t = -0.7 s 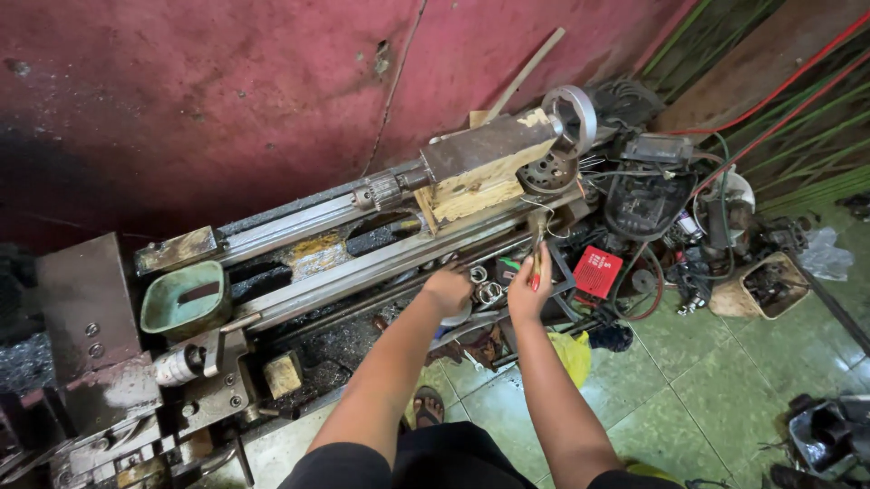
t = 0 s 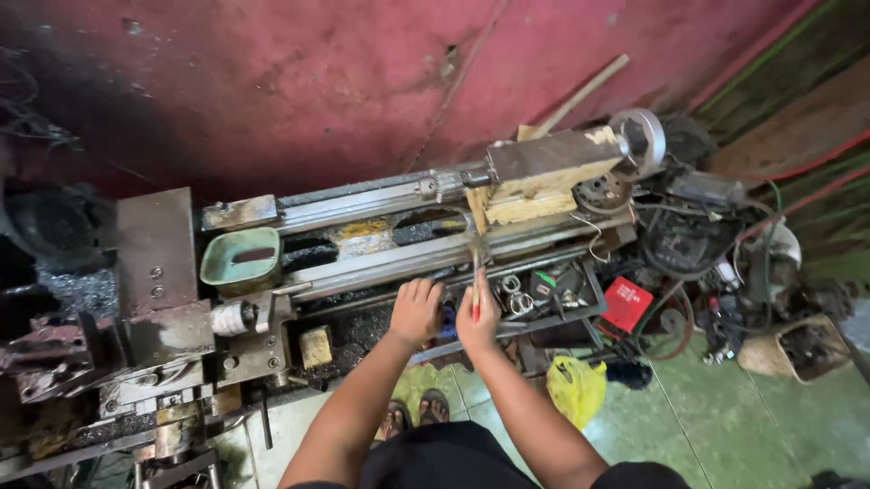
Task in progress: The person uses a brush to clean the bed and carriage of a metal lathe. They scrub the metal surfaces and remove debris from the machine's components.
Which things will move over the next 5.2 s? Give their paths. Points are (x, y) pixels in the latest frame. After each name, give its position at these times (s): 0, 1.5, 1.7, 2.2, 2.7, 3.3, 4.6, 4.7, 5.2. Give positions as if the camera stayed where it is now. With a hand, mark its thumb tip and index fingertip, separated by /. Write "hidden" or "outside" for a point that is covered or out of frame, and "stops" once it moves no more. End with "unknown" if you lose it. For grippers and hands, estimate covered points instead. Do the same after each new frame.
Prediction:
red-handled brush: (477, 277) (345, 268) (349, 266) (446, 243) (487, 242) (494, 253) (334, 268) (345, 256) (395, 251)
left hand: (437, 308)/(443, 284) (374, 323)/(330, 294) (376, 325)/(337, 291) (427, 315)/(411, 271) (430, 308)/(416, 267) (438, 306)/(417, 265) (361, 302)/(313, 279) (362, 299)/(313, 278) (406, 300)/(373, 264)
right hand: (471, 287)/(479, 270) (333, 271)/(329, 270) (347, 265)/(345, 266) (446, 239)/(446, 239) (490, 250)/(481, 239) (503, 260)/(489, 256) (330, 273)/(319, 269) (333, 261)/(328, 256) (398, 249)/(395, 246)

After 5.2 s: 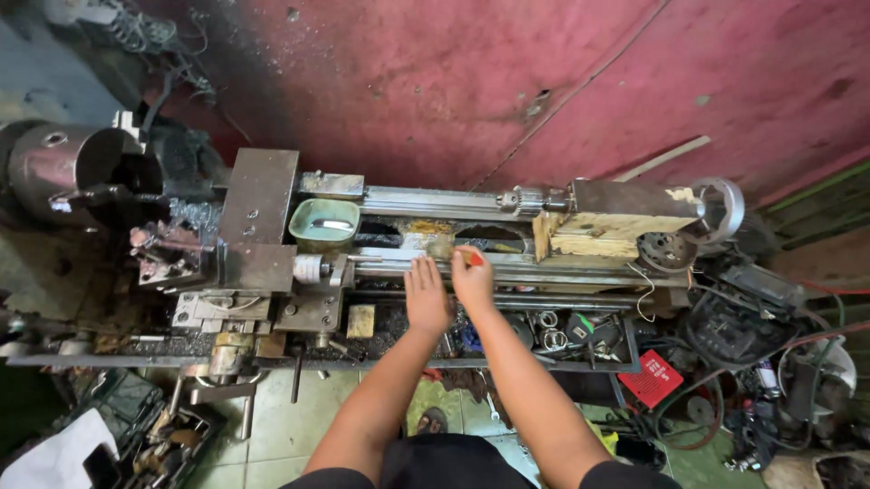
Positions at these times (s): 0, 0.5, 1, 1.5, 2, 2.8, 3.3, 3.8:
red-handled brush: (455, 253) (531, 260) (527, 257) (513, 257) (510, 223) (395, 215) stops
left hand: (451, 302)/(430, 259) (479, 308)/(464, 262) (475, 310)/(465, 263) (477, 314)/(466, 264) (445, 267)/(429, 228) (396, 229)/(371, 214) (399, 235)/(382, 214) (398, 238)/(388, 214)
right hand: (458, 252)/(456, 248) (527, 264)/(524, 257) (520, 268)/(517, 252) (508, 266)/(505, 255) (506, 225)/(509, 216) (391, 219)/(389, 210) stops

